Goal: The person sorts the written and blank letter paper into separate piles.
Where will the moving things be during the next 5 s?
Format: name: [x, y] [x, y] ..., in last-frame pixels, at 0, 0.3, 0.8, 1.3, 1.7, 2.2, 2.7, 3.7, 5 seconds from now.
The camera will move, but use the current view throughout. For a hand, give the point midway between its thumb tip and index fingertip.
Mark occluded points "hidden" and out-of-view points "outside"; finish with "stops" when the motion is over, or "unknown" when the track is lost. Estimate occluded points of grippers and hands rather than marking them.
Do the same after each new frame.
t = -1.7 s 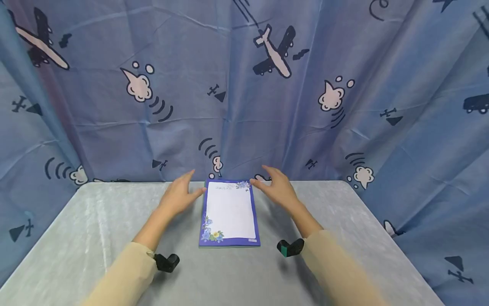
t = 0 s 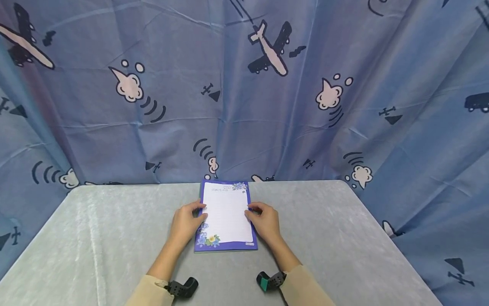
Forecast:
purple-bordered written letter paper: [225, 214] [226, 215] [227, 213] [229, 212] [230, 212] [231, 210] [238, 209] [268, 205] [278, 210]
left hand: [214, 209] [214, 210] [214, 209] [215, 208] [215, 207] [216, 204] [222, 203] [252, 199] [265, 206]
right hand: [255, 208] [256, 210] [256, 208] [260, 205] [262, 202] [263, 200] [269, 197] [298, 192] [307, 201]

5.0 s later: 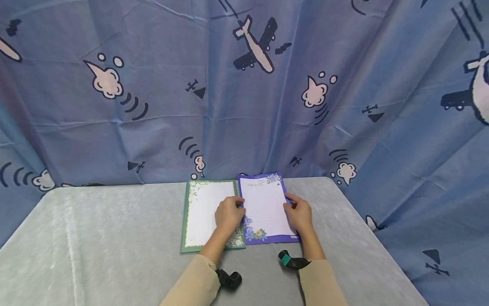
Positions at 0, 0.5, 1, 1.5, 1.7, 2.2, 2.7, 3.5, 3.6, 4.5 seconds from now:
left hand: [252, 204] [253, 206] [254, 207] [254, 207] [254, 207] [239, 205] [214, 205] [200, 202] [200, 203] [199, 208]
right hand: [294, 198] [291, 200] [291, 201] [291, 201] [291, 201] [290, 196] [279, 188] [249, 194] [247, 196] [242, 206]

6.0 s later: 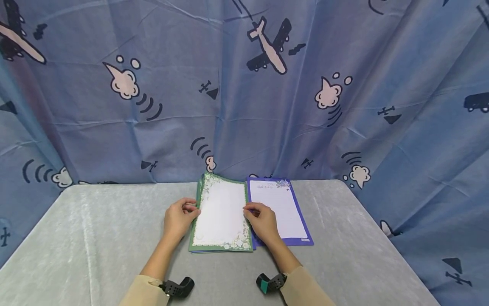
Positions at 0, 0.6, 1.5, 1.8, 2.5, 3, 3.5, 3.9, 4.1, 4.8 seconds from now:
green-bordered blank letter paper: [222, 213] [222, 211] [224, 206] [223, 206] [219, 203] [200, 199] [183, 199] [172, 205] [168, 208] [165, 216]
left hand: [207, 206] [206, 206] [208, 203] [208, 202] [203, 197] [183, 192] [166, 192] [156, 198] [152, 201] [150, 209]
right hand: [252, 209] [252, 209] [254, 206] [256, 204] [254, 196] [236, 190] [219, 190] [208, 195] [205, 199] [201, 207]

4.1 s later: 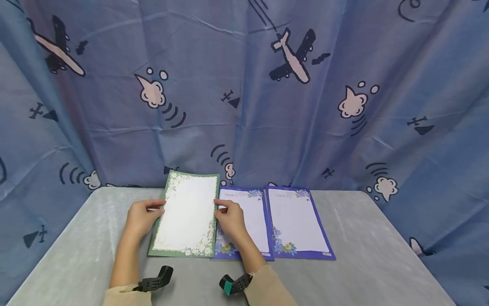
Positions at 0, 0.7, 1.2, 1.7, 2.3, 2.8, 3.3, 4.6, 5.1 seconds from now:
green-bordered blank letter paper: [188, 213] [184, 221] stops
left hand: [173, 206] [170, 214] [171, 218] [170, 217] [171, 218] [171, 218] [173, 211] [228, 215] [229, 216]
right hand: [224, 206] [220, 213] [218, 214] [217, 214] [217, 216] [217, 215] [218, 211] [268, 210] [272, 214]

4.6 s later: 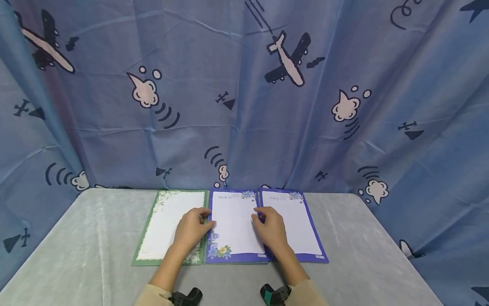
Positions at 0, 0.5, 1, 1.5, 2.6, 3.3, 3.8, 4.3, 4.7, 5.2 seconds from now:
purple-bordered written letter paper: [235, 225] [236, 225] [234, 224] [235, 223] [235, 222] [238, 216] [243, 212] [257, 209] [271, 206] [286, 207]
left hand: [222, 217] [222, 218] [221, 217] [220, 219] [220, 215] [222, 211] [227, 209] [239, 203] [254, 200] [269, 203]
right hand: [262, 212] [266, 216] [265, 217] [267, 215] [267, 215] [270, 211] [277, 205] [291, 199] [306, 196] [320, 199]

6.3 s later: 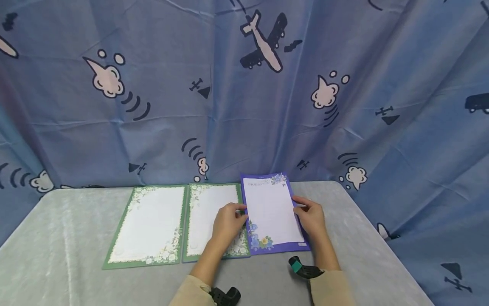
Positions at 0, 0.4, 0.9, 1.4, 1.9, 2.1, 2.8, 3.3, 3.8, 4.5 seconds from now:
left hand: [255, 211] [254, 213] [255, 214] [258, 216] [259, 216] [260, 217] [260, 217] [256, 215] [225, 215] [198, 209]
right hand: [303, 202] [301, 204] [301, 206] [300, 207] [303, 207] [303, 207] [303, 207] [300, 204] [276, 197] [252, 204]

